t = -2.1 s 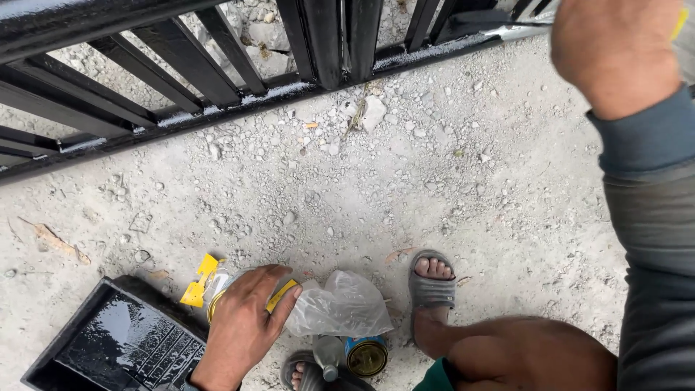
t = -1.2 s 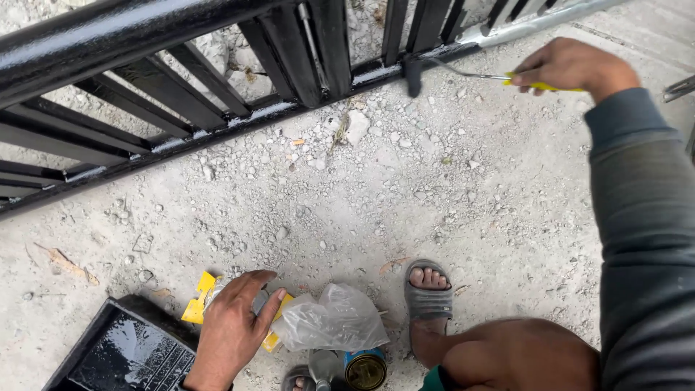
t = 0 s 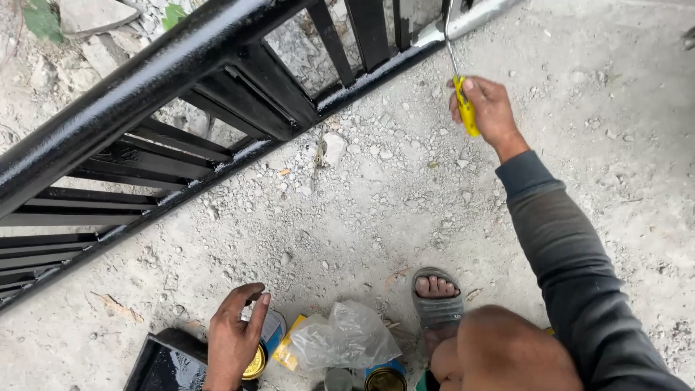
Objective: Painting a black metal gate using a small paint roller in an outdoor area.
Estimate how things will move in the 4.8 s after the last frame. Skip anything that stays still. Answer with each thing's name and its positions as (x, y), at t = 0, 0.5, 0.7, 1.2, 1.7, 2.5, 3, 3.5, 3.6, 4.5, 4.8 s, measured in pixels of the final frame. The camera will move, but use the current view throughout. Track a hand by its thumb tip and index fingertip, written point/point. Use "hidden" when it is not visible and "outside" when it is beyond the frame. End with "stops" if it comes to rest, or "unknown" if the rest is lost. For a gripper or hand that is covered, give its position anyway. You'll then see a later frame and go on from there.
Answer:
small paint roller with yellow handle: (454, 65) (458, 52) (450, 87) (460, 118) (422, 106) (401, 86) (424, 102) (436, 98) (418, 113) (502, 29) (517, 27)
left hand: (267, 297)/(262, 288) (256, 307)/(252, 298) (254, 310)/(251, 299) (255, 310)/(249, 297) (249, 314)/(244, 301) (235, 332)/(227, 317) (242, 327)/(235, 313) (248, 321)/(239, 309) (248, 319)/(241, 309) (247, 315)/(238, 305) (252, 307)/(244, 294)
right hand: (464, 80)/(449, 87) (468, 72)/(453, 83) (461, 101)/(449, 111) (472, 130)/(462, 141) (418, 125)/(408, 128) (382, 101)/(383, 97) (426, 117)/(396, 121) (442, 112)/(411, 113) (422, 125)/(393, 130) (510, 49)/(485, 66) (530, 35)/(503, 57)

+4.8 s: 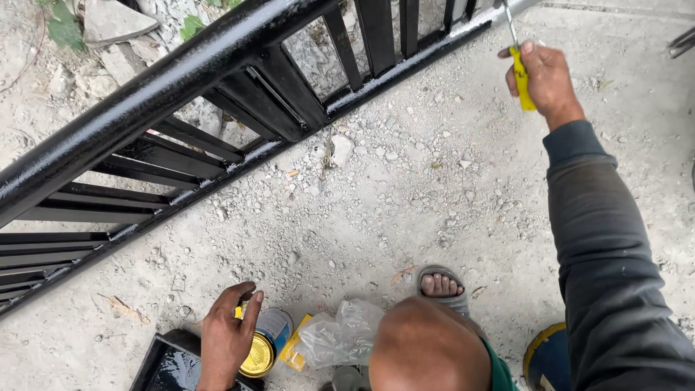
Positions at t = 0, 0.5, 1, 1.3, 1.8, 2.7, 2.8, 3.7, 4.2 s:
small paint roller with yellow handle: (513, 33) (487, 88) (487, 87) (488, 87) (487, 85) (531, 61) (511, 59) (500, 73) (550, 78)
right hand: (524, 39)/(500, 61) (497, 92)/(484, 108) (497, 93)/(489, 116) (496, 94)/(490, 116) (484, 116)/(499, 103) (533, 89)/(544, 86) (515, 84)/(526, 76) (502, 99)/(514, 92) (557, 110)/(569, 95)

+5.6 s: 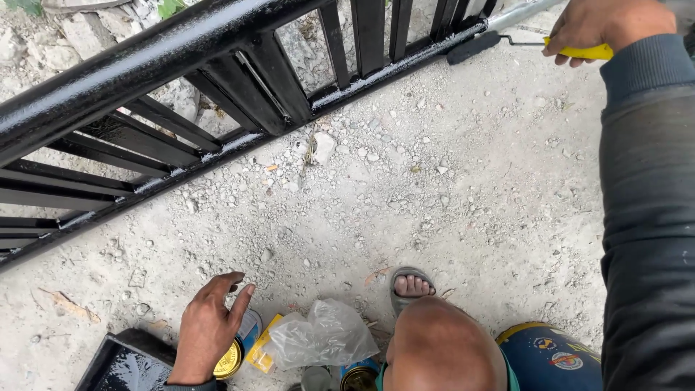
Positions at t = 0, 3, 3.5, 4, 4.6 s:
small paint roller with yellow handle: (530, 43) hidden (533, 37) (527, 22) (488, 50)

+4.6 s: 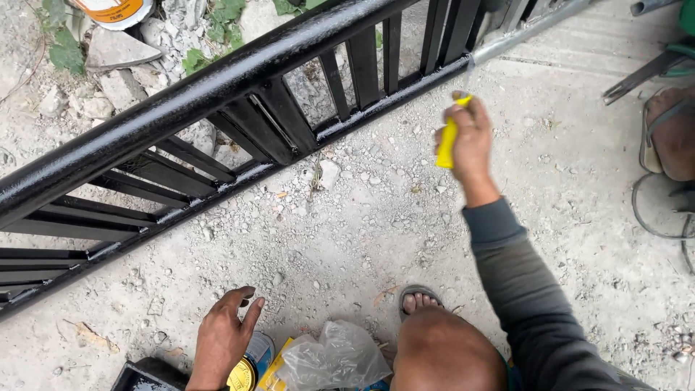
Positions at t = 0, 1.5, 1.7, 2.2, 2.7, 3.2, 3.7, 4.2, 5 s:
small paint roller with yellow handle: (467, 89) outside outside outside outside outside outside outside outside
left hand: (262, 304)/(253, 295) (506, 267)/(477, 261) (580, 163)/(530, 189) (664, 190)/(592, 195) outside outside outside outside outside/(668, 248)
right hand: (454, 111)/(450, 102) outside outside outside outside outside outside outside outside

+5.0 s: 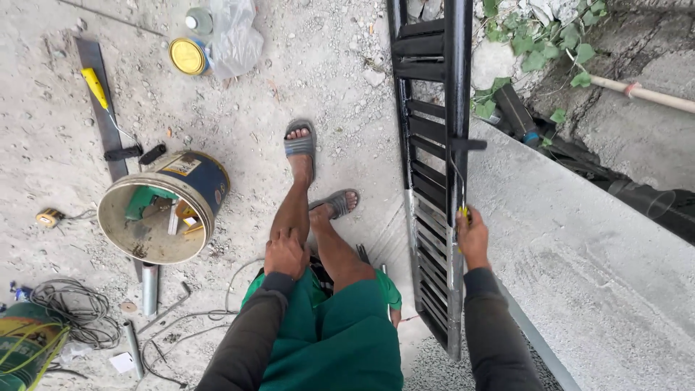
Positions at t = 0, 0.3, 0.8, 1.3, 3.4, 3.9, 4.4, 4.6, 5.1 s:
small paint roller with yellow handle: (463, 193) (481, 60) (472, 149) outside hidden hidden hidden hidden hidden
left hand: (306, 243)/(297, 231) (304, 234)/(294, 225) (308, 215)/(299, 204) (321, 179)/(307, 171) unknown
right hand: (458, 210)/(466, 205) (471, 83)/(484, 76) (472, 171)/(480, 161) outside unknown

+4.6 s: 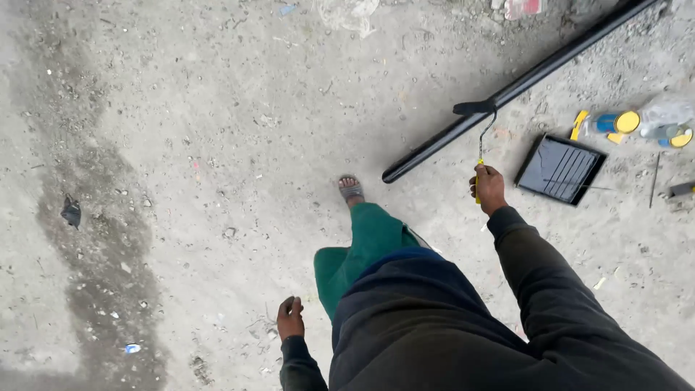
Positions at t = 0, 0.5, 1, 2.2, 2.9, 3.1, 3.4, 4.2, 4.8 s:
small paint roller with yellow handle: (481, 152) (453, 189) (402, 176) (475, 158) (526, 153) (526, 151) (528, 150) (532, 150) (528, 145)
left hand: (297, 298)/(295, 297) (226, 216)/(225, 219) (188, 112)/(187, 115) outside/(372, 1) (494, 77)/(492, 78) (506, 78)/(505, 78) (511, 78)/(509, 78) (505, 74)/(505, 74) (501, 66)/(501, 66)
right hand: (479, 165)/(473, 171) (447, 199)/(439, 203) (395, 184)/(387, 187) (467, 155)/(458, 157) (530, 152)/(527, 153) (526, 150)/(525, 152) (536, 144)/(534, 146) (529, 150)/(526, 153) (533, 147)/(532, 150)

